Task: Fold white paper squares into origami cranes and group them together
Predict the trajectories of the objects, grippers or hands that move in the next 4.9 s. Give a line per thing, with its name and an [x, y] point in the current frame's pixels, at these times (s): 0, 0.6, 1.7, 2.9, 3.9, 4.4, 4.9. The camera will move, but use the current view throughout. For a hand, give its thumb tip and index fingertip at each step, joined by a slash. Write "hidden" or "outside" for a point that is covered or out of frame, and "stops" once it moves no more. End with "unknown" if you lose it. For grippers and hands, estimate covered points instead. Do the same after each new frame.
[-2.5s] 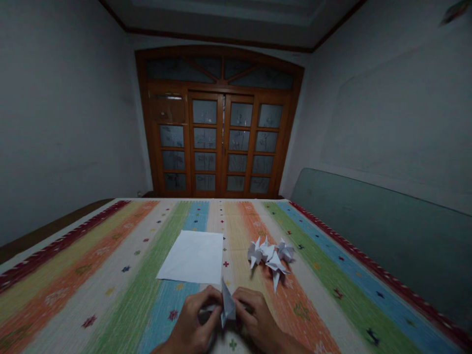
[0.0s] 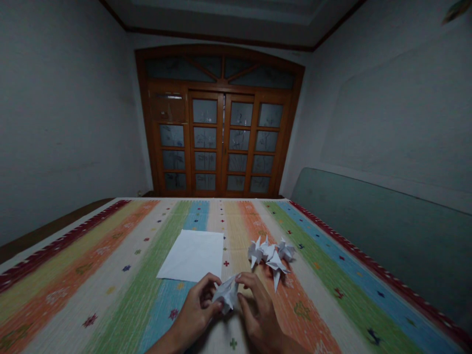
white origami crane: [227, 294] [227, 294] [227, 296] [232, 306] [228, 303] [230, 306] [227, 302]
right hand: [243, 295]/[236, 284] [244, 293]/[236, 290] [239, 293]/[233, 298] [240, 291]/[236, 294] [237, 287]/[238, 295] [235, 289]/[236, 286] [239, 288]/[236, 292]

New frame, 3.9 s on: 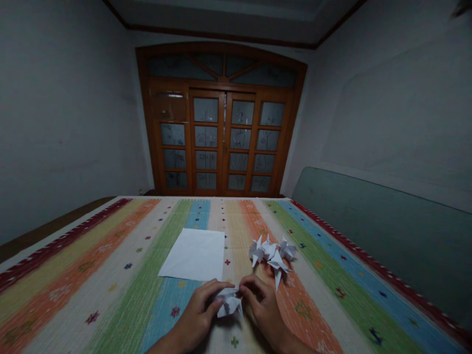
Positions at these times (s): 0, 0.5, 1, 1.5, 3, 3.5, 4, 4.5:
white origami crane: [229, 302] [231, 305] [228, 300] [228, 302] [235, 308] [228, 290] [242, 271] [271, 239]
left hand: [225, 299]/[232, 289] [227, 302]/[235, 290] [220, 295]/[227, 283] [223, 296]/[231, 286] [228, 311]/[238, 299] [227, 297]/[226, 282] [230, 295]/[227, 286] [230, 296]/[228, 303]
right hand: [238, 285]/[239, 294] [236, 287]/[238, 284] [240, 287]/[237, 291] [239, 289]/[236, 295] [244, 293]/[246, 298] [230, 299]/[236, 274] [246, 279]/[246, 267] [266, 243]/[268, 232]

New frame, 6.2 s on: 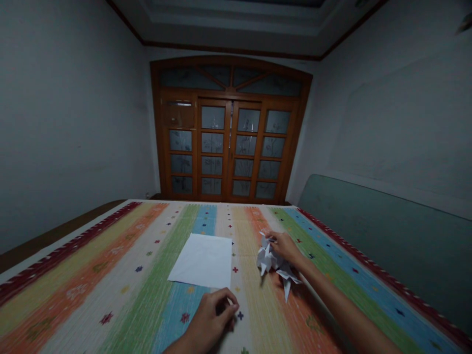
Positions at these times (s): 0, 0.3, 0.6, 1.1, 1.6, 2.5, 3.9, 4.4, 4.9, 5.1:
white paper square: [204, 260] [204, 260] [204, 260] [204, 260] [205, 259] [204, 260] [223, 302] [226, 307] [228, 305] [224, 299]
left hand: [238, 306]/[238, 312] [237, 307]/[238, 313] [237, 306]/[238, 312] [238, 304]/[238, 311] [205, 284]/[207, 261] [203, 280]/[207, 267] [192, 296]/[201, 282] [188, 307]/[204, 301] [187, 303]/[202, 306] [191, 297]/[196, 311]
right hand: [272, 244]/[264, 239] [274, 244]/[264, 239] [271, 239]/[262, 235] [244, 308]/[236, 310] [245, 309]/[236, 308] [247, 306]/[237, 307] [263, 306]/[242, 291] [267, 316]/[242, 304] [263, 308]/[244, 304] [261, 320]/[242, 303]

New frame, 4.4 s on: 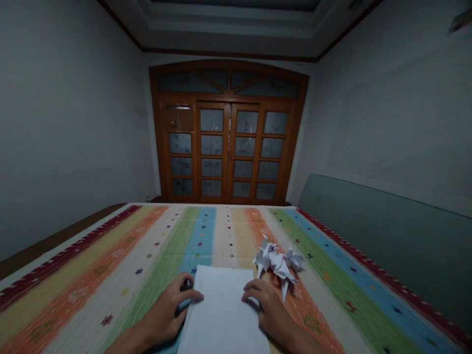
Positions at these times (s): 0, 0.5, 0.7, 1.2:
white paper square: [224, 307] [226, 305] [223, 298] [221, 292]
left hand: [188, 307]/[203, 302] [186, 304]/[201, 306] [190, 298]/[195, 311] [191, 296]/[186, 311]
right hand: [266, 315]/[241, 304] [261, 307]/[242, 304] [259, 320]/[241, 303] [252, 300]/[251, 311]

